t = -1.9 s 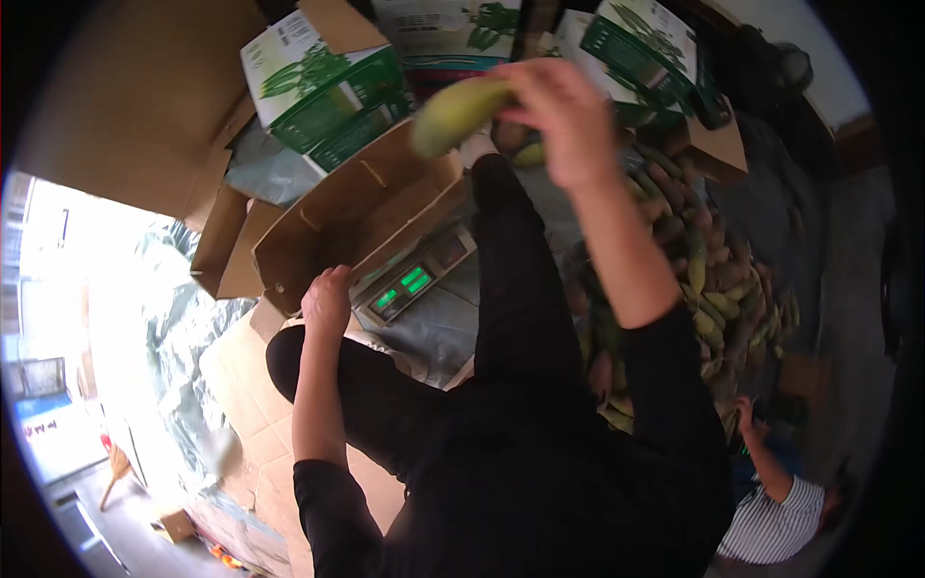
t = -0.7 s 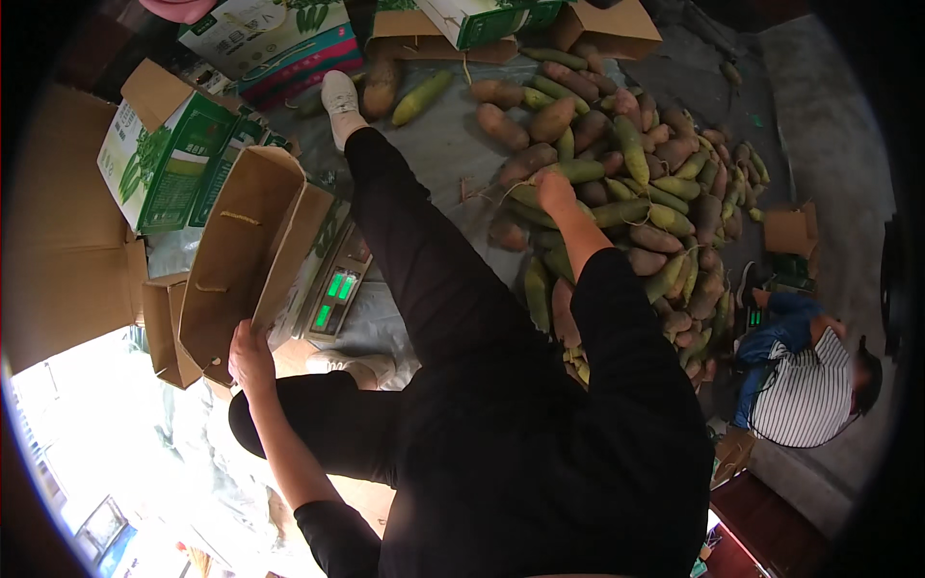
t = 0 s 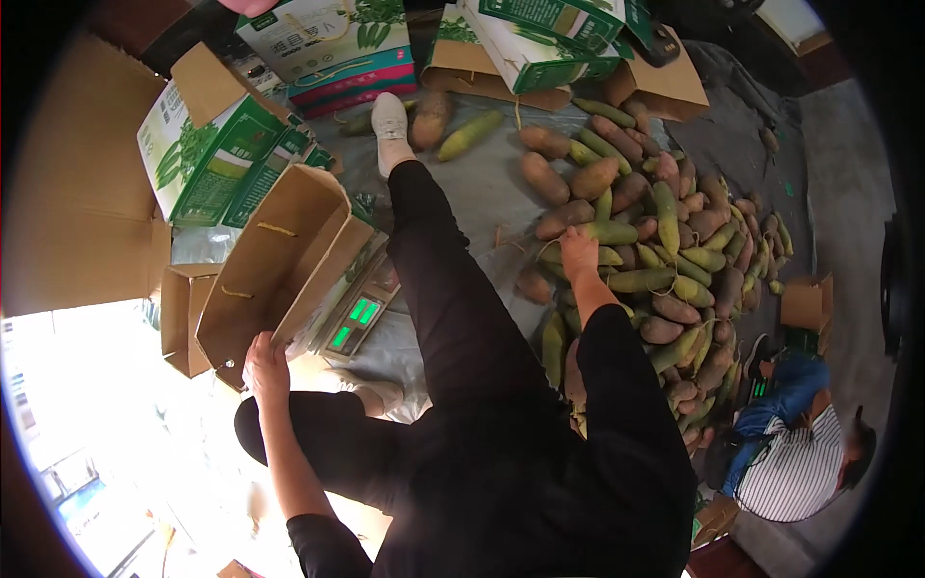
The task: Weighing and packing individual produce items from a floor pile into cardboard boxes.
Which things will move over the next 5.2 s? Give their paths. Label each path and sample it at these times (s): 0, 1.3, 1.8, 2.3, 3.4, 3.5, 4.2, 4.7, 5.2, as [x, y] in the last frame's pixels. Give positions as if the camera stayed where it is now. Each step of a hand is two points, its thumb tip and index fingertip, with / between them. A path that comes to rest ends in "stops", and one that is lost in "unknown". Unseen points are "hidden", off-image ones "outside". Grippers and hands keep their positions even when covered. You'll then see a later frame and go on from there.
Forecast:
green radish: [607, 233] [611, 218] [436, 145] [318, 243] hidden hidden [309, 249] stops
green radish: [588, 332] [588, 332] [588, 332] [588, 332] [588, 332] [593, 330] [578, 299] [374, 199] hidden
left hand: [277, 345]/[273, 337] [283, 344]/[279, 340] [289, 349]/[290, 348] [291, 353]/[294, 350] [273, 346]/[266, 335] [274, 344]/[265, 333] [291, 348]/[285, 341] [289, 346]/[290, 346] [285, 347]/[282, 338]
right hand: [569, 246]/[566, 239] [610, 201]/[607, 200] [539, 115]/[518, 121] [289, 235]/[291, 239] [601, 311]/[606, 311] [599, 322]/[606, 323] [589, 320]/[604, 292] [419, 219]/[391, 166] [254, 319]/[233, 299]

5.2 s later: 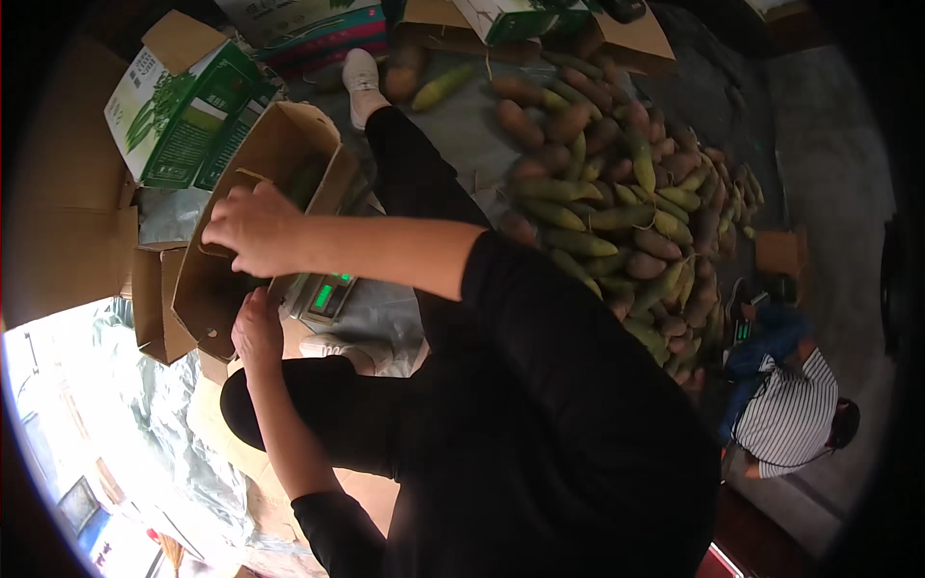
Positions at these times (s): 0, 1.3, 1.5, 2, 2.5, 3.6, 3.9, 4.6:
pinkish-red radish: hidden [572, 322] [567, 315] [571, 270] [375, 88] [304, 194] stops
right hand: [238, 265]/[215, 244] [565, 298]/[575, 286] [559, 293]/[573, 282] [575, 240]/[581, 235] [379, 102]/[408, 35] [564, 202]/[566, 193] [583, 282]/[588, 276] [567, 294]/[583, 278]

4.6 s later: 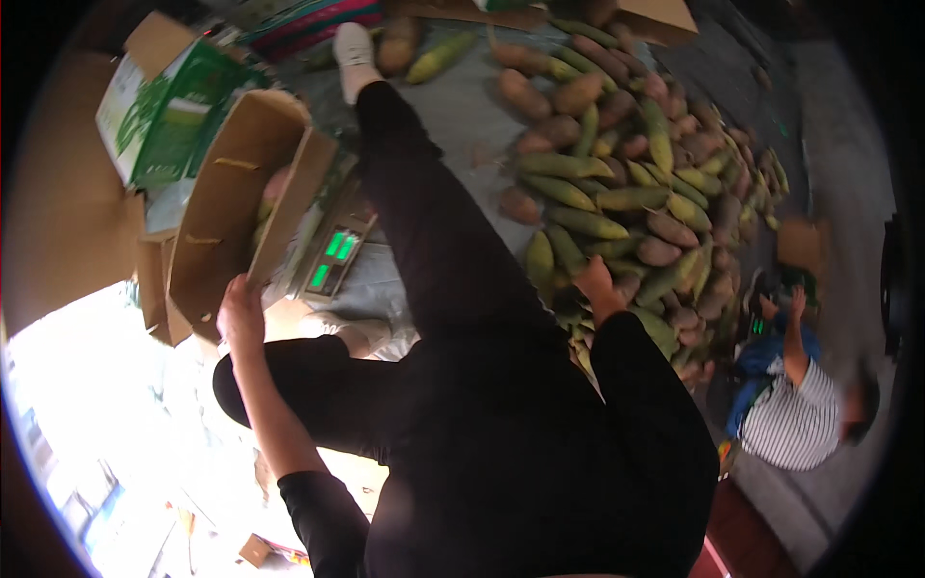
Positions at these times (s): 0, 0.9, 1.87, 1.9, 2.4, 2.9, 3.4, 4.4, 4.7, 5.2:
open cardboard box with rope handles: [249, 214] [244, 211] [249, 210] [250, 209] [251, 213] [257, 195] [245, 211] stops
green radish: [568, 253] [445, 92] [244, 225] stops
reddish-brown radish: hidden hidden [578, 262] [578, 262] [577, 259] [589, 253] [569, 224] [288, 144] stops
left hand: [255, 288]/[247, 277] [262, 281]/[257, 277] [256, 280]/[250, 272] [256, 280]/[250, 272] [253, 283]/[246, 275] [267, 274]/[259, 263] [261, 280]/[254, 278] [262, 283]/[254, 278] [257, 283]/[249, 271] [251, 281]/[239, 264]
right hand: [572, 274]/[590, 258] [489, 128]/[483, 85] [545, 173]/[548, 163] [554, 188]/[558, 180] [580, 261]/[594, 256] [581, 277]/[596, 275] [571, 235]/[580, 228] [283, 132]/[278, 87] [452, 107]/[456, 90] [551, 229]/[558, 224]

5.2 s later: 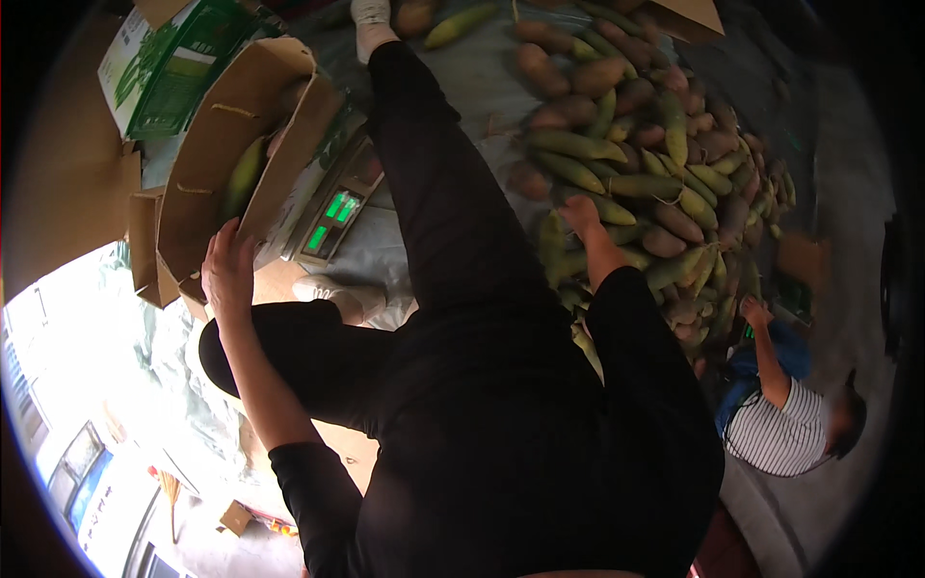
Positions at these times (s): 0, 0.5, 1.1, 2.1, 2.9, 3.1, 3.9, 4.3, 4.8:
stubby brown radish: [528, 181] [524, 176] [516, 187] [161, 206] hidden hidden hidden hidden hidden
green radish: [549, 243] [549, 243] [549, 243] [549, 243] [549, 243] [549, 243] [546, 234] [534, 152] [213, 116]
left hand: [246, 239]/[235, 221] [249, 236]/[233, 220] [244, 237]/[231, 228] [241, 247]/[237, 252] [221, 248]/[222, 249] [226, 235]/[225, 234] [218, 250]/[219, 245] [214, 244]/[217, 245] [209, 251]/[210, 251]
right hand: [559, 208]/[566, 203] [526, 192]/[539, 166] [509, 202]/[523, 174] [212, 188]/[185, 142] [576, 198]/[582, 189] [571, 242]/[581, 237] [538, 261]/[561, 241] [549, 186]/[565, 151] [289, 109]/[242, 74]

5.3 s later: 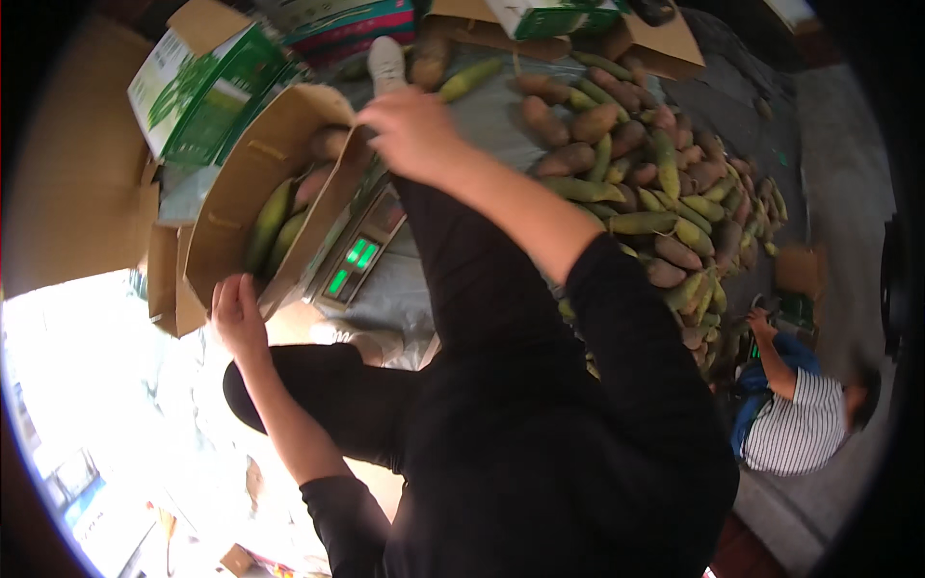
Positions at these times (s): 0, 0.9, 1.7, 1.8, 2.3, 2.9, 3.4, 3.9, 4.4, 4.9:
open cardboard box with rope handles: [277, 199] [274, 206] [274, 206] [274, 206] [274, 213] [269, 221] [267, 240] [260, 418] [354, 494] [348, 465]
left hand: [243, 279]/[245, 279] [232, 281]/[230, 280] [179, 329]/[178, 325] [188, 321]/[187, 317] [218, 306]/[213, 309] [217, 311]/[216, 305] [228, 335]/[230, 329] [272, 487]/[276, 485] [307, 517]/[305, 516] [304, 413]/[292, 405]
right hand: [376, 141]/[363, 121] [521, 273]/[521, 271] [534, 96]/[531, 80] [441, 49]/[436, 30] [335, 109]/[332, 99] [323, 117]/[320, 115] [305, 133]/[298, 128] [248, 362]/[243, 348] [336, 452]/[337, 450] [244, 405]/[238, 401]

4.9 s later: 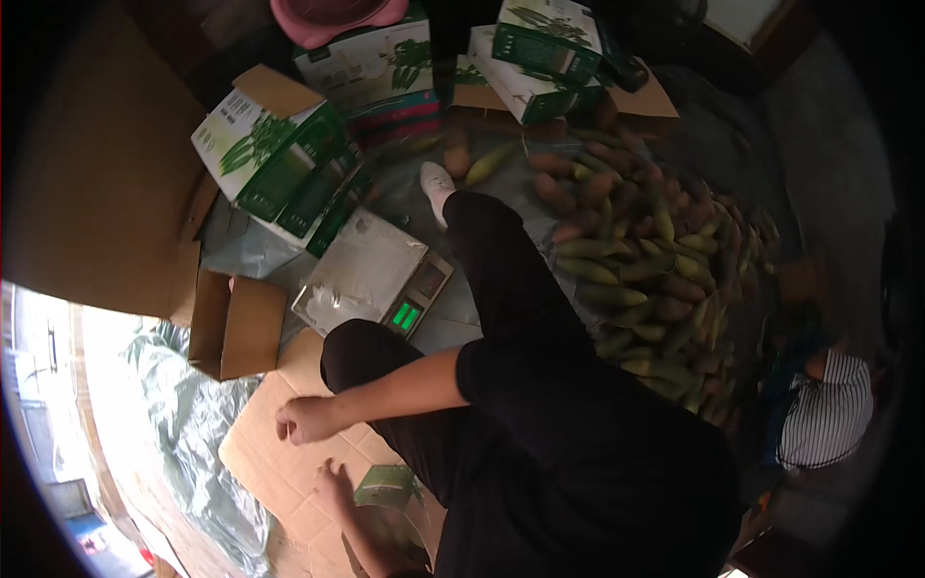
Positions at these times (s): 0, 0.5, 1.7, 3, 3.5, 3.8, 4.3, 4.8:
open cardboard box with rope handles: [387, 520] [384, 534] hidden hidden hidden [419, 543] stops
green and white printed box: [549, 39] [549, 39] [549, 39] [545, 40] [530, 18] [501, 39] [385, 60] [284, 166]
left hand: [343, 468]/[330, 461] [397, 484]/[388, 481] [301, 358]/[299, 350] [314, 331]/[313, 326] [306, 342]/[305, 338] [300, 351]/[297, 345] [293, 369]/[289, 361] [289, 376]/[281, 367]
right hand: [294, 438]/[288, 436] [392, 234]/[385, 231] [444, 144]/[437, 141] [550, 70]/[551, 72] [580, 10]/[578, 8] outside outside [320, 12]/[286, 27]

